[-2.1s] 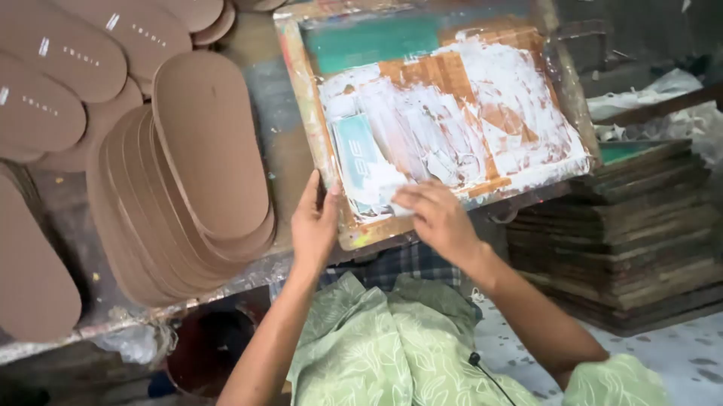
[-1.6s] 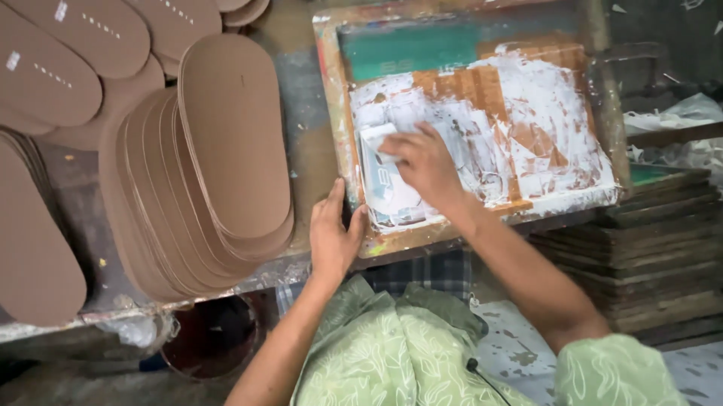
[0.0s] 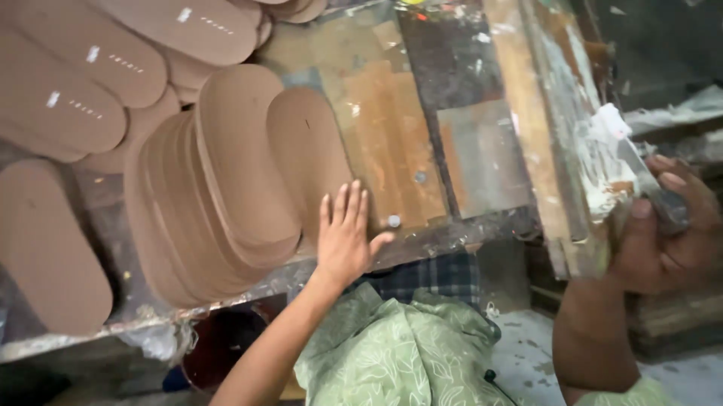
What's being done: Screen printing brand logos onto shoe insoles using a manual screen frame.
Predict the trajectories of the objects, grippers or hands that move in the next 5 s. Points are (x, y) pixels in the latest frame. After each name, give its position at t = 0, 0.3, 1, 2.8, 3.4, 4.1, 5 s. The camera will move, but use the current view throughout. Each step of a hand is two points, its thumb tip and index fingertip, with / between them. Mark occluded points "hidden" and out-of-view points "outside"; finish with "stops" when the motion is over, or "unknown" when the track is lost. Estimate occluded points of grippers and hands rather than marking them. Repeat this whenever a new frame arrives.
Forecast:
wooden screen printing frame: (554, 124) (580, 146) (474, 130) hidden (580, 151) (465, 120) (505, 114)
small ink-covered squeegee: (633, 158) (667, 183) (434, 223) hidden (669, 184) (408, 205) (507, 185)
brown insole: (311, 167) (375, 112) hidden (121, 40) stops
brown insole: (243, 152) (243, 152) (243, 152) (253, 137) (376, 127) hidden (52, 73)
left hand: (388, 229)/(357, 184) (445, 190)/(414, 140) (360, 191)/(342, 173) (324, 187)/(286, 143) (442, 224)/(420, 168) (360, 198)/(334, 181) (381, 184)/(380, 148)
right hand: (656, 199)/(680, 179) (679, 224)/(714, 206) (447, 229)/(431, 211) unknown

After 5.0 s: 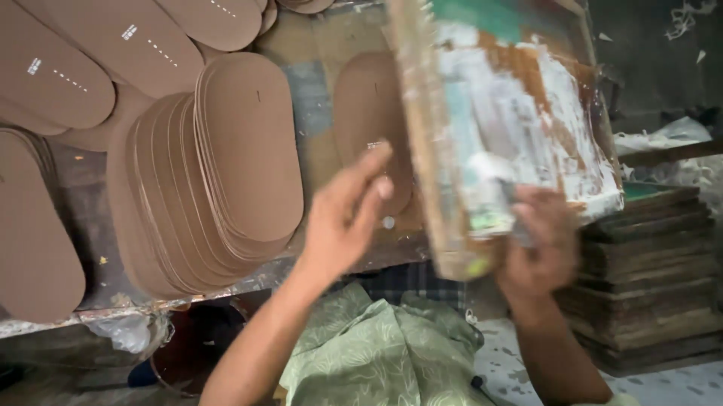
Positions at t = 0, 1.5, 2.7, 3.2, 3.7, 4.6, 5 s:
wooden screen printing frame: (503, 124) hidden (460, 133) (466, 124) (520, 126) (571, 137) (570, 145)
small ink-covered squeegee: (503, 192) hidden (417, 224) (390, 197) (544, 184) (648, 180) (652, 188)
brown insole: (252, 147) (272, 141) hidden hidden (291, 2) stops
brown insole: hidden hidden (263, 144) (263, 144) (263, 144) (279, 141) (269, 161)
left hand: (384, 187)/(383, 152) (355, 216)/(323, 171) (362, 197)/(331, 176) (364, 205)/(334, 178) (355, 149)/(347, 128) (347, 195)/(315, 151) (345, 220)/(324, 180)

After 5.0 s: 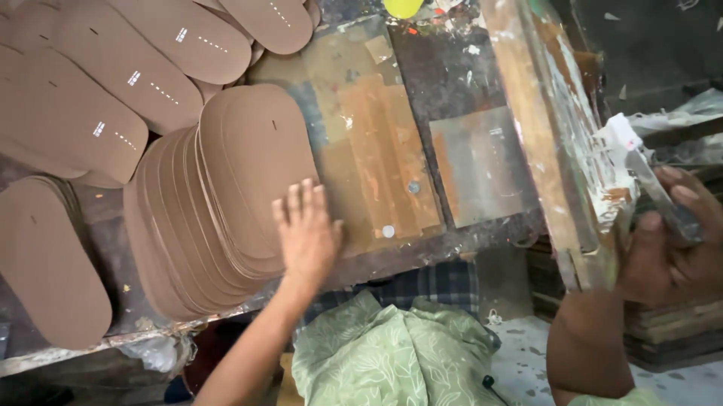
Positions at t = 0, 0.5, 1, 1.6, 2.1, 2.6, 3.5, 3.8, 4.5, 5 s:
wooden screen printing frame: (559, 135) (563, 136) (570, 146) (570, 148) (458, 129) (463, 122) (542, 116) (542, 116) (565, 134) (483, 115)
small ink-covered squeegee: (646, 175) (641, 168) (645, 178) (633, 168) (412, 213) (390, 215) (626, 178) (624, 162) (640, 170) (474, 173)
brown insole: (269, 169) (252, 154) (356, 159) (377, 140) hidden hidden (338, 82) (235, 17) stops
brown insole: hidden hidden (250, 147) (250, 147) (250, 147) (250, 147) (250, 147) (250, 147) (367, 116) (352, 127)
left hand: (347, 222)/(325, 185) (284, 199)/(279, 188) (411, 226)/(390, 186) (435, 247)/(417, 197) (359, 201)/(333, 183) (362, 207)/(337, 181) (298, 82)/(298, 85) (255, 102)/(213, 70) (437, 203)/(413, 153) (377, 203)/(368, 165)
right hand: (661, 212)/(688, 188) (655, 200)/(677, 179) (660, 211)/(687, 190) (642, 202)/(668, 183) (424, 229)/(407, 211) (402, 229)/(383, 212) (640, 217)/(658, 198) (636, 200)/(653, 176) (654, 205)/(683, 185) (494, 205)/(482, 180)

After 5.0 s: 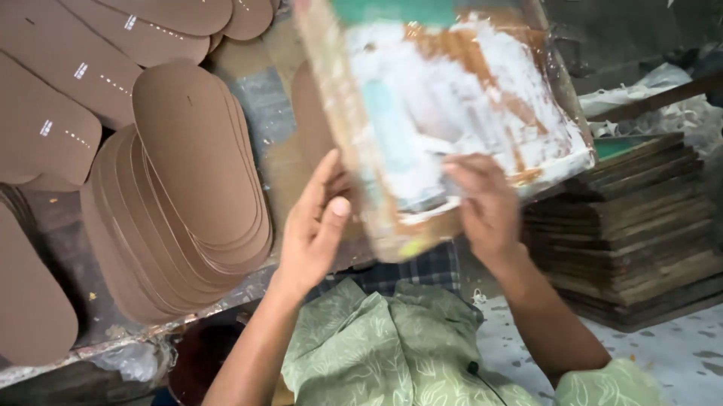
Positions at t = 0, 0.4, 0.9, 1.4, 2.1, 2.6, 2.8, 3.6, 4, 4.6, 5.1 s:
wooden screen printing frame: (446, 101) (422, 118) (424, 117) (482, 103) (518, 94) (517, 115) (524, 118) (525, 117) (435, 100) (420, 114) (415, 99)
small ink-covered squeegee: (443, 160) (371, 187) (369, 224) (528, 146) (598, 128) (592, 143) (602, 141) (599, 141) (436, 181) (342, 143) (393, 198)
brown insole: (314, 124) (319, 127) (325, 129) (329, 131) (71, 44) stops
brown insole: (192, 153) (192, 153) (192, 153) (192, 153) (192, 153) (320, 112) (329, 143) (335, 132) (304, 120) (319, 127) (328, 131)
left hand: (347, 200)/(336, 161) (338, 212)/(304, 187) (335, 211)/(308, 186) (302, 138)/(287, 129) (241, 170)/(189, 138) (395, 181)/(365, 137) (410, 225)/(379, 174) (404, 230)/(384, 178) (342, 210)/(331, 167) (333, 213)/(302, 188) (334, 209)/(326, 178)
right hand: (466, 191)/(452, 167) (383, 197)/(367, 183) (384, 234)/(364, 219) (538, 189)/(547, 165) (605, 169)/(613, 146) (607, 179)/(628, 157) (614, 180)/(636, 158) (613, 173)/(630, 149) (455, 199)/(441, 180) (359, 164)/(340, 151) (416, 218)/(396, 201)

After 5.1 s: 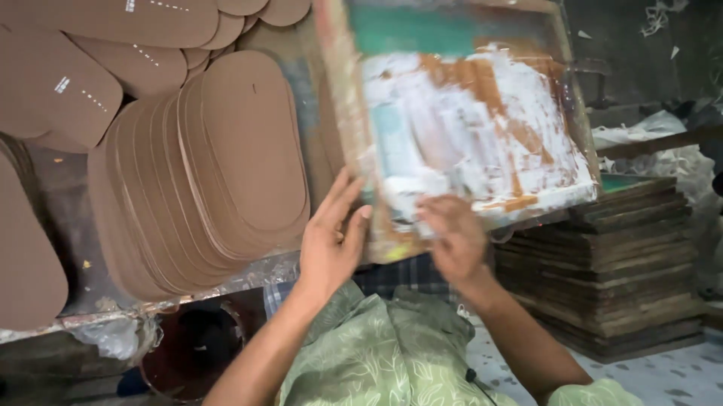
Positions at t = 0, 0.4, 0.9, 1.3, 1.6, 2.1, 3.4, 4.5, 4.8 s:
wooden screen printing frame: (458, 113) (529, 120) (563, 111) (557, 127) (571, 137) (564, 144) (448, 126) (541, 114) (548, 130)
small ink-covered squeegee: (420, 205) (594, 172) (636, 156) (621, 160) (642, 172) (634, 172) (378, 220) (622, 154) (615, 169)
brown insole: (355, 133) (356, 137) (94, 49) (83, 23) stops
brown insole: (255, 140) (255, 140) (255, 140) (317, 146) (268, 134) (354, 126) hidden (71, 68) (74, 80)
brown insole: hidden hidden hidden hidden hidden (251, 128) (251, 128) (251, 128) (314, 135)
left hand: (364, 209)/(358, 178) (329, 141)/(319, 136) (143, 93)/(78, 70) (391, 222)/(361, 178) (359, 202)/(324, 161) (420, 211)/(396, 162) (348, 204)/(322, 177) (131, 106)/(90, 96) (375, 205)/(349, 161)
right hand: (440, 228)/(425, 208) (603, 209)/(621, 192) (626, 203)/(632, 183) (636, 193)/(656, 176) (652, 202)/(674, 185) (646, 201)/(669, 185) (390, 230)/(373, 214) (622, 199)/(637, 180) (626, 201)/(647, 183)

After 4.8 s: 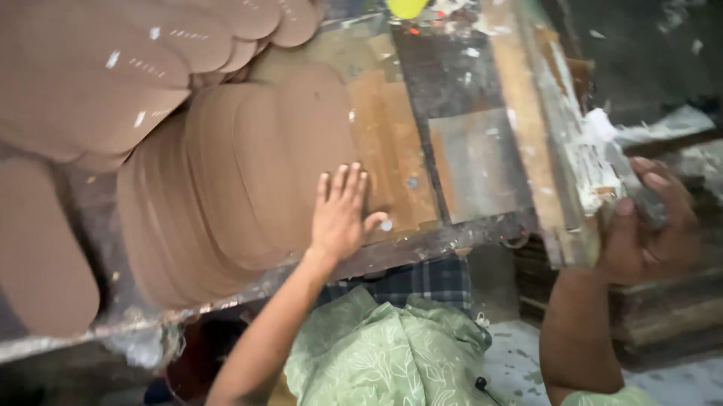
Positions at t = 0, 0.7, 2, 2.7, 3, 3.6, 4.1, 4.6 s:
wooden screen printing frame: (548, 130) (530, 121) (474, 111) (549, 118) (540, 125) (564, 144) (446, 126) (447, 130)
small ink-covered squeegee: (619, 167) (570, 162) (485, 191) (637, 177) (617, 161) (647, 178) (426, 185) (367, 146)
brown insole: (319, 144) (357, 127) (357, 127) (262, 15) (270, 11) stops
brown insole: (271, 164) (271, 164) (271, 164) (271, 164) (282, 156) (362, 140) hidden hidden
left hand: (380, 211)/(353, 168) (403, 219)/(390, 169) (365, 180)/(360, 149) (223, 4)/(205, 1) (369, 213)/(333, 173) (425, 239)/(404, 187) (355, 198)/(335, 176) (356, 214)/(325, 188)
right hand: (633, 200)/(654, 180) (580, 194)/(593, 171) (490, 213)/(487, 201) (649, 206)/(663, 193) (632, 199)/(655, 179) (658, 214)/(685, 195) (445, 212)/(434, 187) (384, 167)/(369, 155)

